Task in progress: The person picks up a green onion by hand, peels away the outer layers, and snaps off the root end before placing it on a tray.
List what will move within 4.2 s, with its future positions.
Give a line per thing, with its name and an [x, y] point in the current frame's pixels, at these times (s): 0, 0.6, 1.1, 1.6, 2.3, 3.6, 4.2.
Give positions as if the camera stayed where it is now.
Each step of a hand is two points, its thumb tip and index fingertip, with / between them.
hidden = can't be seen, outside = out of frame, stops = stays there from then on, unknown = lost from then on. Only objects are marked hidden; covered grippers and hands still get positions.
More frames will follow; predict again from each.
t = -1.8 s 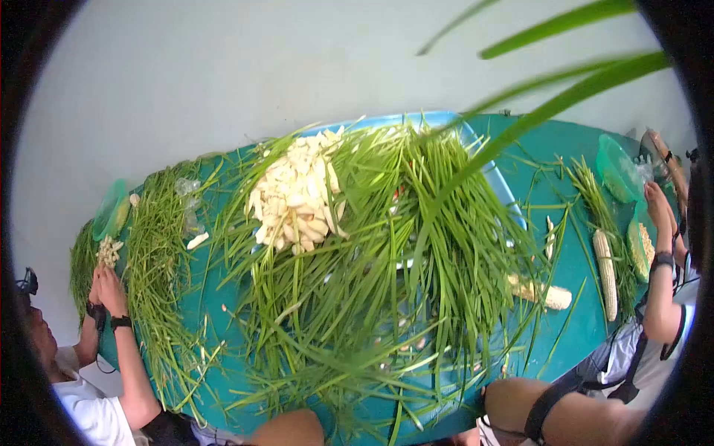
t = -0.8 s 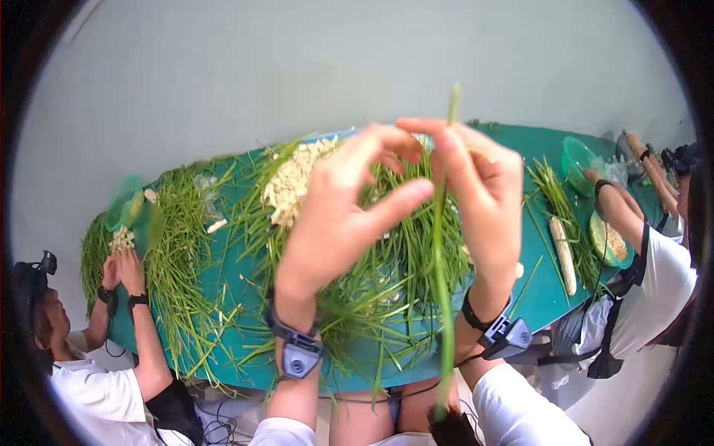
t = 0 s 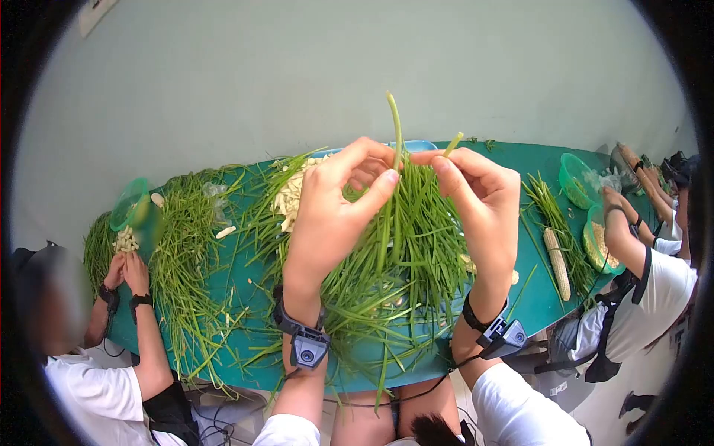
small bunch of green onions: [395, 195] [403, 217] [407, 233] [414, 205] [430, 187] hidden hidden
left hand: [394, 176]/[393, 166] [402, 193]/[399, 180] [405, 212]/[404, 204] [417, 213]/[418, 219] [387, 201]/[385, 232] [292, 146]/[293, 177] [370, 213]/[366, 187]
right hand: [439, 160]/[424, 159] [439, 159]/[420, 154] [420, 174]/[413, 154] [468, 151]/[466, 165] [541, 147]/[514, 140] [451, 176]/[483, 164] [414, 203]/[434, 199]

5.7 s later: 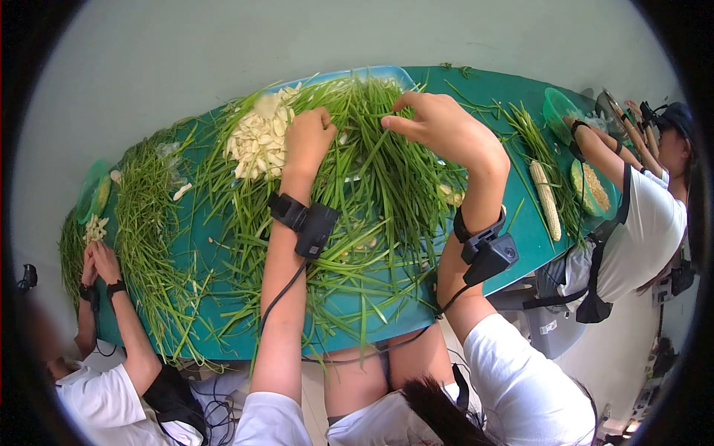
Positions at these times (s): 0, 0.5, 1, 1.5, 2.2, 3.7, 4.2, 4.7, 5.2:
green onion stalk: hidden hidden [338, 133] [355, 127] [346, 98] [363, 149] [397, 96] [423, 60] [607, 241]
left hand: [330, 126]/[323, 124] [337, 126]/[330, 127] [342, 121]/[341, 120] [358, 128]/[353, 122] [337, 93]/[340, 90] [384, 119]/[395, 149] [375, 112]/[384, 144] [335, 91]/[336, 131] [266, 90]/[269, 119]
right hand: [385, 120]/[410, 119] [386, 119]/[406, 112] [385, 121]/[407, 115] [385, 121]/[404, 112] [381, 89]/[400, 67] [389, 64]/[397, 95] [460, 31]/[446, 34] [543, 39]/[521, 33] [671, 290]/[664, 266]

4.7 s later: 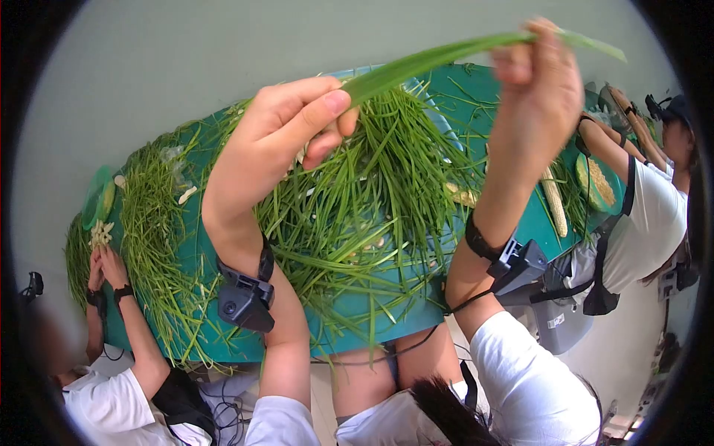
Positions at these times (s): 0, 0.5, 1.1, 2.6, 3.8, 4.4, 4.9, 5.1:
green onion stalk: [430, 59] [612, 236] hidden hidden hidden hidden hidden hidden
slender green onion stalk: hidden hidden hidden hidden hidden [273, 38] [478, 12] [582, 137]
left hand: [342, 92]/[343, 132] [270, 92]/[274, 121] [325, 126]/[319, 121] [336, 139]/[331, 135] [332, 87]/[332, 92] [234, 53]/[274, 58] [248, 40]/[228, 13] [247, 63]/[238, 51]
right hand: [548, 37]/[525, 31] [676, 284]/[669, 260] [427, 104]/[439, 89] [466, 46]/[459, 39] [425, 191]/[413, 184] [352, 119]/[372, 4] [477, 46]/[467, 5] [591, 75]/[586, 63]

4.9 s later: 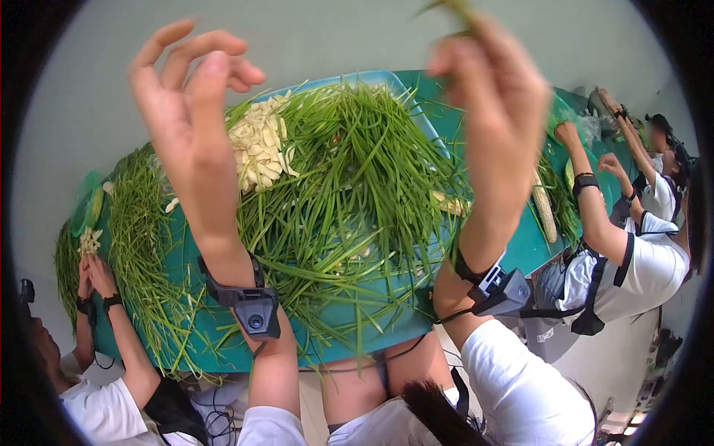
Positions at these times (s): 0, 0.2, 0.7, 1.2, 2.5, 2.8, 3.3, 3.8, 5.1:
slender green onion stalk: [463, 17] [571, 144] hidden hidden hidden hidden hidden hidden hidden
leafy green onion stalk: hidden hidden hidden hidden hidden hidden [226, 127] [213, 121] [317, 134]
blue tray of greens and garlic: [332, 146] [332, 146] [332, 146] [332, 146] [326, 156] [327, 153] [316, 160] [365, 167] [365, 167]
left hand: [226, 50]/[209, 21] [230, 72]/[222, 60] [315, 136]/[316, 122] [313, 133]/[309, 118] [355, 162]/[356, 156] [316, 152]/[314, 153] [224, 145]/[214, 135] [196, 127]/[198, 126] [309, 80]/[321, 80]
right hand: [462, 52]/[452, 10] [581, 80]/[576, 67] [442, 106]/[447, 108] [437, 118]/[441, 122] [382, 123]/[394, 107] [389, 122]/[403, 105] [397, 108]/[418, 97] [398, 100]/[414, 94] [289, 131]/[309, 161]

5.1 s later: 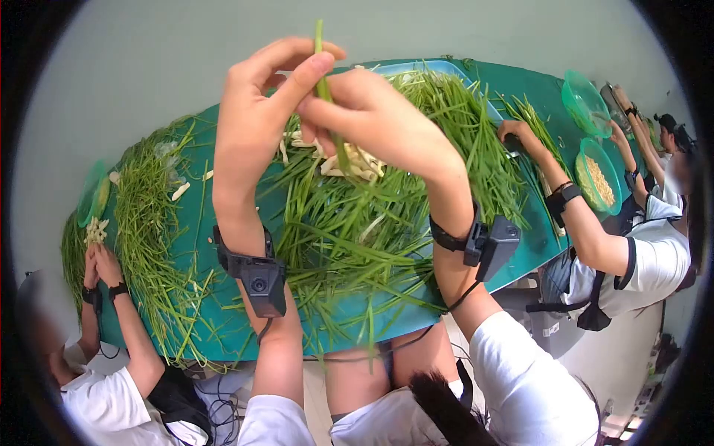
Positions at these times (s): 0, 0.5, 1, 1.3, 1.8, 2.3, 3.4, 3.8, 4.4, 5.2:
leafy green onion stalk: [328, 106] [285, 91] [253, 102] [238, 117] [233, 128] [224, 147] [246, 210] [252, 212] [245, 213] [216, 215]
left hand: [322, 53]/[332, 55] [200, 41]/[220, 32] [95, 123]/[108, 104] [91, 142]/[103, 123] [90, 160]/[99, 142] [88, 147]/[99, 136] [340, 89]/[350, 103] [355, 123]/[349, 130] [312, 123]/[315, 164] [80, 132]/[104, 89]
right hand: [301, 102]/[319, 134] [306, 111]/[327, 142] [352, 113]/[386, 154] [375, 117]/[407, 174] [404, 110]/[398, 155] [409, 98]/[397, 138] [433, 56]/[388, 85] [377, 108]/[368, 84] [377, 115]/[352, 96] [357, 148]/[334, 110]

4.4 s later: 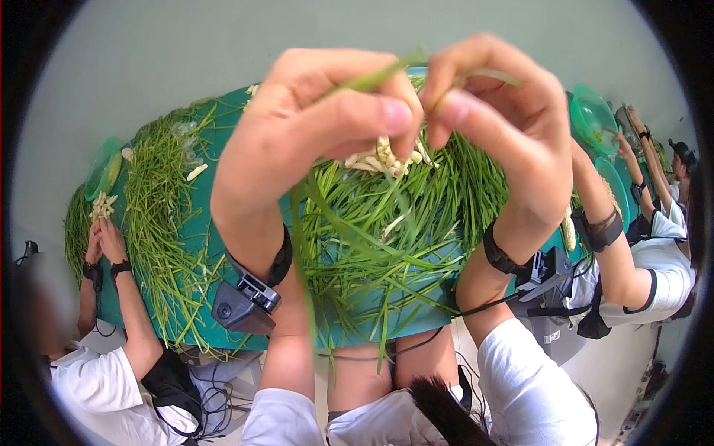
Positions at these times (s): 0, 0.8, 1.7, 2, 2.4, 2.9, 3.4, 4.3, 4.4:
leafy green onion stalk: [307, 184] [252, 191] [323, 233] [302, 258] [279, 274] [521, 105] [561, 202] hidden hidden
left hand: [407, 101]/[385, 143] [110, 84]/[146, 42] [238, 1]/[275, 21] [168, 24]/[208, 30] [155, 29]/[200, 31] [137, 46]/[167, 49] [183, 28]/[207, 48] [216, 22]/[244, 40] [226, 28]/[251, 43]
right hand: [449, 106]/[422, 87] [394, 141]/[375, 102] [308, 179]/[309, 154] [331, 199]/[318, 182] [304, 267]/[285, 252] [574, 56]/[558, 38] [565, 90]/[570, 82] [446, 110]/[451, 87] [446, 110]/[453, 92]

